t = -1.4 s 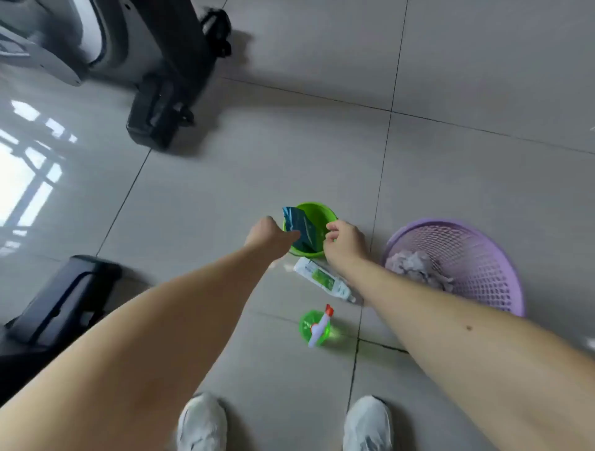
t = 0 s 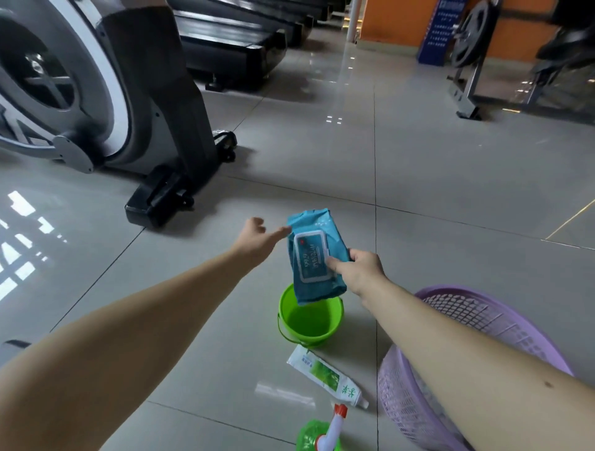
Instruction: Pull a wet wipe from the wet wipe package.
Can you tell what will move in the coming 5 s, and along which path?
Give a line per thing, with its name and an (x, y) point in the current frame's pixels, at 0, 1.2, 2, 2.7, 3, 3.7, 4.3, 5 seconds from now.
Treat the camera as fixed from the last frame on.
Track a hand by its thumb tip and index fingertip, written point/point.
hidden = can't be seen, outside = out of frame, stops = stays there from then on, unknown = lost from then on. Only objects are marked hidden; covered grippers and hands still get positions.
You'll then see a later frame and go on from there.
left hand: (290, 228)/(264, 223) (305, 251)/(301, 253) (294, 263)/(301, 254) (293, 259)/(296, 251) (312, 254)/(295, 243) (308, 272)/(309, 247) (302, 274)/(309, 250) (317, 272)/(304, 250)
right hand: (324, 259)/(329, 257) (322, 254)/(328, 262) (328, 259)/(327, 262) (316, 265)/(316, 269) (312, 262)/(310, 263) (324, 262)/(324, 265) (320, 264)/(326, 266) (329, 256)/(329, 259)

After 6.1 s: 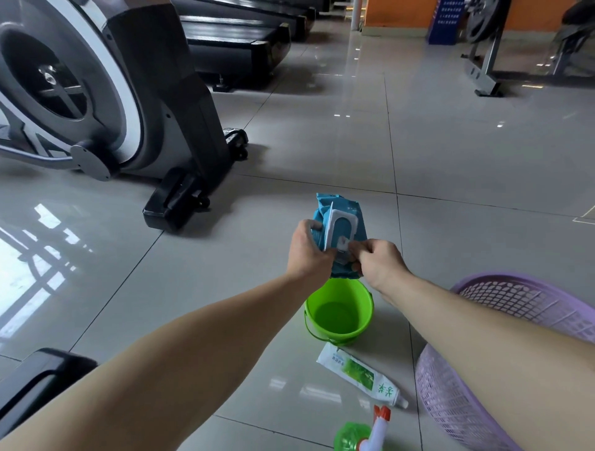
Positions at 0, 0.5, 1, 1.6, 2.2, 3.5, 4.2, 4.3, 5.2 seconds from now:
teal wet wipe package: (340, 235) (344, 245) (344, 242) (345, 236) (333, 224) (330, 226) (319, 227) (320, 228) (331, 239)
white wet wipe: hidden (346, 249) (347, 244) (350, 237) (347, 223) (357, 221) (338, 238) (340, 236) (345, 222)
left hand: (337, 249)/(321, 229) (333, 260)/(326, 234) (341, 260)/(327, 231) (343, 250)/(327, 227) (330, 240)/(315, 218) (328, 243)/(311, 219) (315, 241)/(299, 219) (317, 242)/(300, 219) (322, 250)/(311, 229)
right hand: (349, 240)/(347, 254) (373, 221)/(371, 241) (354, 249)/(350, 253) (364, 228)/(359, 231) (362, 194)/(368, 196) (390, 192)/(385, 198) (344, 238)/(350, 234) (355, 224)/(348, 230) (354, 202)/(355, 209)

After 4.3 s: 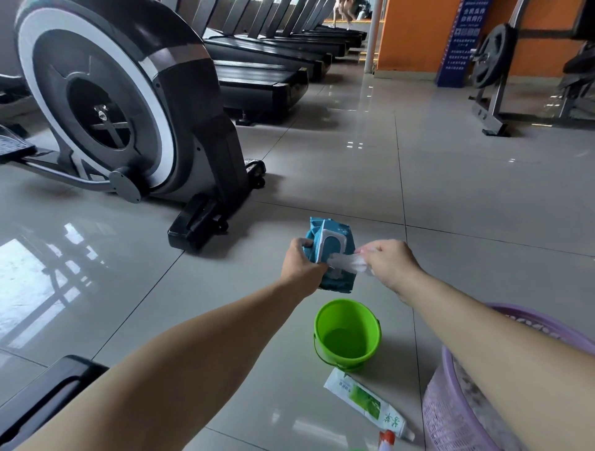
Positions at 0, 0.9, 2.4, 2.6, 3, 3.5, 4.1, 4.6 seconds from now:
teal wet wipe package: (331, 255) (341, 266) (332, 261) (324, 260) (344, 260) (351, 265) (343, 272) (347, 267)
white wet wipe: (350, 263) (354, 250) (357, 264) (371, 265) (356, 260) hidden hidden hidden
left hand: (328, 267)/(313, 246) (332, 276)/(322, 256) (316, 253)/(310, 251) (307, 250)/(303, 248) (337, 247)/(324, 247) (356, 261)/(337, 253) (333, 279)/(336, 253) (334, 276)/(336, 253)
right hand: (363, 253)/(357, 258) (362, 233)/(363, 239) (362, 270)/(351, 254) (370, 260)/(365, 253) (340, 262)/(337, 259) (356, 269)/(357, 275) (341, 293)/(334, 285) (346, 264)/(350, 267)

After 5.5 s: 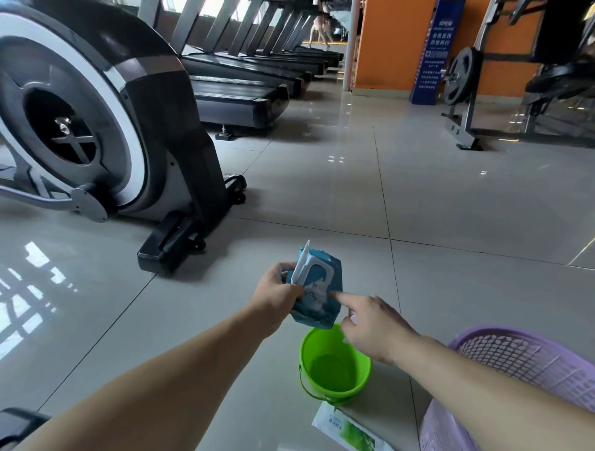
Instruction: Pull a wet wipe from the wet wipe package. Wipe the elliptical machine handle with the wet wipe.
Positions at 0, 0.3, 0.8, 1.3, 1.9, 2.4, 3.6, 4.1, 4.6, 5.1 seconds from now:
teal wet wipe package: (316, 287) (325, 297) (309, 291) (330, 295) (325, 298) (327, 307) hidden hidden hidden hidden
white wet wipe: (351, 325) (350, 352) (350, 317) hidden hidden hidden hidden hidden hidden hidden
left hand: (302, 299)/(305, 274) (308, 307)/(314, 280) (294, 301)/(299, 276) (306, 303)/(325, 293) (304, 291)/(316, 294) (320, 314)/(310, 307) unknown
right hand: (345, 317)/(321, 292) (331, 330)/(308, 292) (347, 300)/(335, 303) (324, 293)/(346, 303) (328, 306)/(339, 307) (332, 315)/(342, 321) unknown

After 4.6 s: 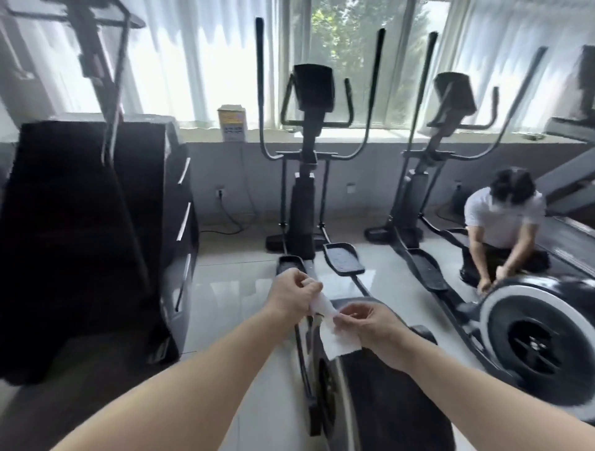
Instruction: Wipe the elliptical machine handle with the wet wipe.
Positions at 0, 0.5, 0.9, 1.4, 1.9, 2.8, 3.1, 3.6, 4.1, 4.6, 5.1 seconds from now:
white wet wipe: (335, 328) (253, 224) (260, 170) (253, 147) (257, 118) (255, 101) (256, 104) (249, 102) (258, 79) (262, 47) (257, 23)
left hand: (319, 284)/(311, 288) (250, 217)/(247, 219) (243, 162)/(245, 162) (246, 138)/(245, 133) (254, 109)/(258, 115) (251, 102)/(250, 99) (251, 101)/(251, 103) (249, 89)/(250, 91) (253, 77)/(251, 74) (258, 45)/(260, 42) (255, 26)/(257, 17)
right hand: (332, 320)/(335, 322) (248, 222)/(259, 216) (267, 171)/(260, 162) (254, 142)/(255, 140) (255, 114)/(256, 110) (258, 96)/(259, 92) (257, 95)/(259, 92) (251, 99)/(254, 99) (261, 75)/(259, 76) (263, 41)/(263, 39) (258, 27)/(257, 28)

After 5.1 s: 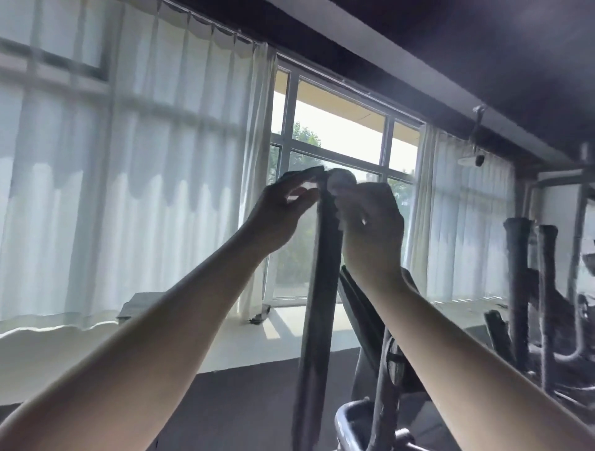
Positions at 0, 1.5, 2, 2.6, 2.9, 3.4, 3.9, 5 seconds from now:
white wet wipe: (340, 182) (315, 185) (330, 161) (330, 216) (331, 190) (338, 193) (333, 256) (304, 264)
left hand: (313, 189)/(321, 167) (304, 211)/(318, 178) (314, 212)/(318, 181) (315, 238)/(317, 207) (314, 239)/(318, 209) (310, 241)/(316, 212) (307, 253)/(311, 236) (295, 266)/(310, 245)
right hand: (342, 195)/(335, 196) (334, 197)/(308, 185) (337, 161)/(335, 162) (326, 235)/(322, 226) (330, 173)/(331, 179) (338, 180)/(338, 182) (333, 260)/(326, 258) (302, 268)/(308, 268)

